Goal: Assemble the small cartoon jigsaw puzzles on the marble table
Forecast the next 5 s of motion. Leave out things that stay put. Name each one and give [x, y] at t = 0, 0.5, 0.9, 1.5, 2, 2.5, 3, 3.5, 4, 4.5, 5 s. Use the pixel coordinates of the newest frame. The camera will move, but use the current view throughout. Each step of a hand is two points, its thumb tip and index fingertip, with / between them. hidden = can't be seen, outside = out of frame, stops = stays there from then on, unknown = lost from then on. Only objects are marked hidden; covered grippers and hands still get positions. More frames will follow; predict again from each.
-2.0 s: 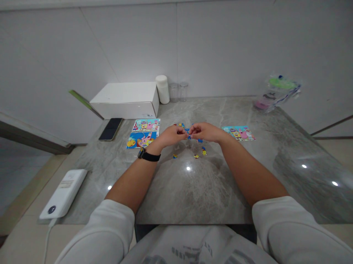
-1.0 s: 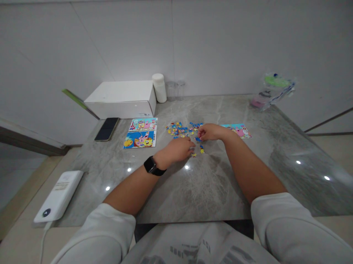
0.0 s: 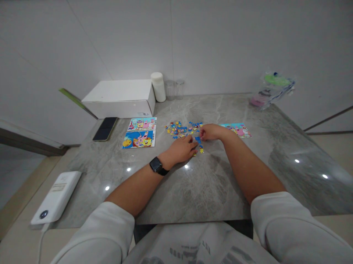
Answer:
left hand: [197, 151]/[197, 147] [197, 152]/[197, 146] [197, 151]/[198, 147] [189, 138]/[189, 138] [169, 133]/[169, 132] [174, 138]/[173, 137] [174, 138]/[174, 137] [169, 135]/[171, 135] [162, 129]/[163, 129] [168, 130]/[169, 131] [171, 130]/[173, 129]
right hand: [204, 140]/[201, 140] [204, 142]/[201, 141] [203, 145]/[202, 144] [194, 138]/[190, 138] [187, 138]/[184, 139] [187, 140]/[186, 139] [188, 136]/[186, 136] [193, 127]/[191, 128] [193, 128]/[192, 127] [190, 128]/[189, 126] [189, 128]/[189, 126]

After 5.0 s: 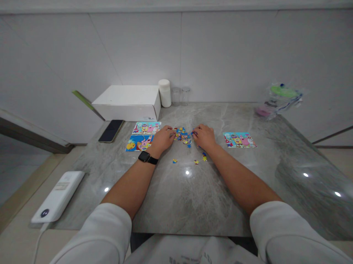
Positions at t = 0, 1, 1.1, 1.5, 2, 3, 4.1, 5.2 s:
light blue jigsaw piece: hidden hidden hidden hidden [177, 127] [174, 151] stops
left hand: [175, 135]/[177, 134] [173, 133]/[173, 130] [173, 132]/[173, 128] [177, 132]/[176, 129] [177, 127]/[176, 127] [173, 148]/[174, 149] [172, 140]/[174, 137] [164, 135]/[160, 139]
right hand: [193, 134]/[192, 132] [193, 133]/[190, 129] [194, 131]/[191, 127] [198, 128]/[194, 124] [199, 128]/[195, 124] [200, 129]/[195, 124] [207, 129]/[204, 124] [214, 127]/[213, 120]

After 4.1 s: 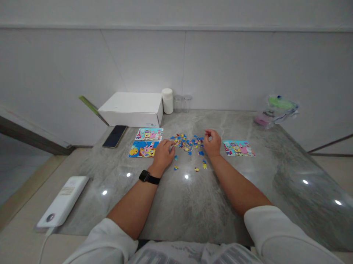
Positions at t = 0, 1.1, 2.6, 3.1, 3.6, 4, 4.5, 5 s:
small blue jigsaw piece: hidden hidden hidden [201, 135] [195, 138] [187, 151] hidden hidden
left hand: [173, 147]/[175, 145] [166, 142]/[163, 147] [167, 143]/[165, 148] [168, 144]/[165, 149] [174, 146]/[173, 146] [183, 155]/[184, 153] [182, 157]/[185, 154] [185, 147]/[185, 146]
right hand: [207, 137]/[205, 132] [214, 135]/[214, 129] [205, 137]/[206, 137] [202, 135]/[202, 136] [197, 139]/[196, 141] [188, 151]/[187, 152] [207, 145]/[204, 144] [191, 148]/[190, 145]

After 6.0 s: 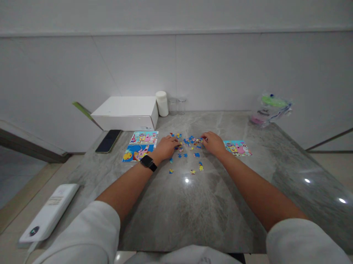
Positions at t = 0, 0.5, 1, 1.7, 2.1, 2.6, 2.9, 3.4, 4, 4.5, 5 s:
small blue jigsaw piece: hidden hidden [192, 137] [185, 137] [183, 138] [183, 138] [173, 133] [167, 149] [166, 152] stops
small blue jigsaw piece: hidden hidden hidden hidden hidden hidden hidden hidden hidden [191, 140] [179, 140]
left hand: [175, 147]/[181, 146] [173, 142]/[180, 138] [170, 135]/[174, 130] [181, 140]/[181, 139] [185, 141]/[182, 144] [185, 140]/[182, 142] [174, 135]/[171, 138] [165, 150]/[164, 152] [165, 150]/[161, 153] [166, 142]/[164, 144] [176, 139]/[175, 136]
right hand: [203, 140]/[201, 139] [193, 138]/[192, 136] [193, 139]/[191, 137] [186, 139]/[185, 132] [185, 140]/[183, 134] [183, 139]/[182, 133] [193, 129]/[192, 124] [196, 134]/[194, 133] [193, 138]/[194, 138] [194, 140]/[193, 139] [181, 141]/[181, 140]

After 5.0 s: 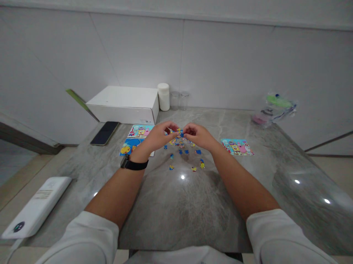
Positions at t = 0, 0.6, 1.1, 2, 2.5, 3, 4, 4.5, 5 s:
small blue jigsaw piece: [165, 147] [165, 147] [165, 147] [165, 147] [165, 147] [166, 146] [173, 152] stops
small blue jigsaw piece: [181, 135] [180, 135] [179, 137] [179, 150] hidden hidden [183, 152] stops
left hand: [178, 134]/[178, 131] [179, 134]/[178, 131] [178, 141]/[179, 136] [175, 152]/[176, 150] [162, 139]/[162, 138] [163, 147]/[165, 145] [179, 145]/[180, 143] [176, 151]/[180, 148] [180, 152]/[180, 151]
right hand: [184, 136]/[183, 135] [180, 135]/[182, 130] [178, 137]/[180, 132] [183, 153]/[181, 151] [183, 149]/[181, 148] [178, 152]/[177, 150] [185, 143]/[182, 140] [190, 142]/[187, 142] [190, 143]/[187, 143]

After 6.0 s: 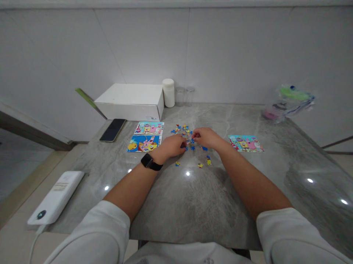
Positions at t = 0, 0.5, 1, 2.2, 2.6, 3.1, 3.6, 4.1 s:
left hand: [184, 148]/[185, 147] [186, 148]/[186, 147] [180, 147]/[180, 146] [179, 139]/[180, 137] [161, 116]/[163, 115] [170, 130]/[169, 129] [173, 131]/[173, 130] [181, 140]/[182, 141]
right hand: [195, 139]/[192, 139] [195, 140]/[192, 141] [188, 145]/[188, 147] [193, 139]/[190, 136] [215, 116]/[215, 112] [217, 116]/[216, 113] [217, 119]/[216, 116] [211, 120]/[210, 119]

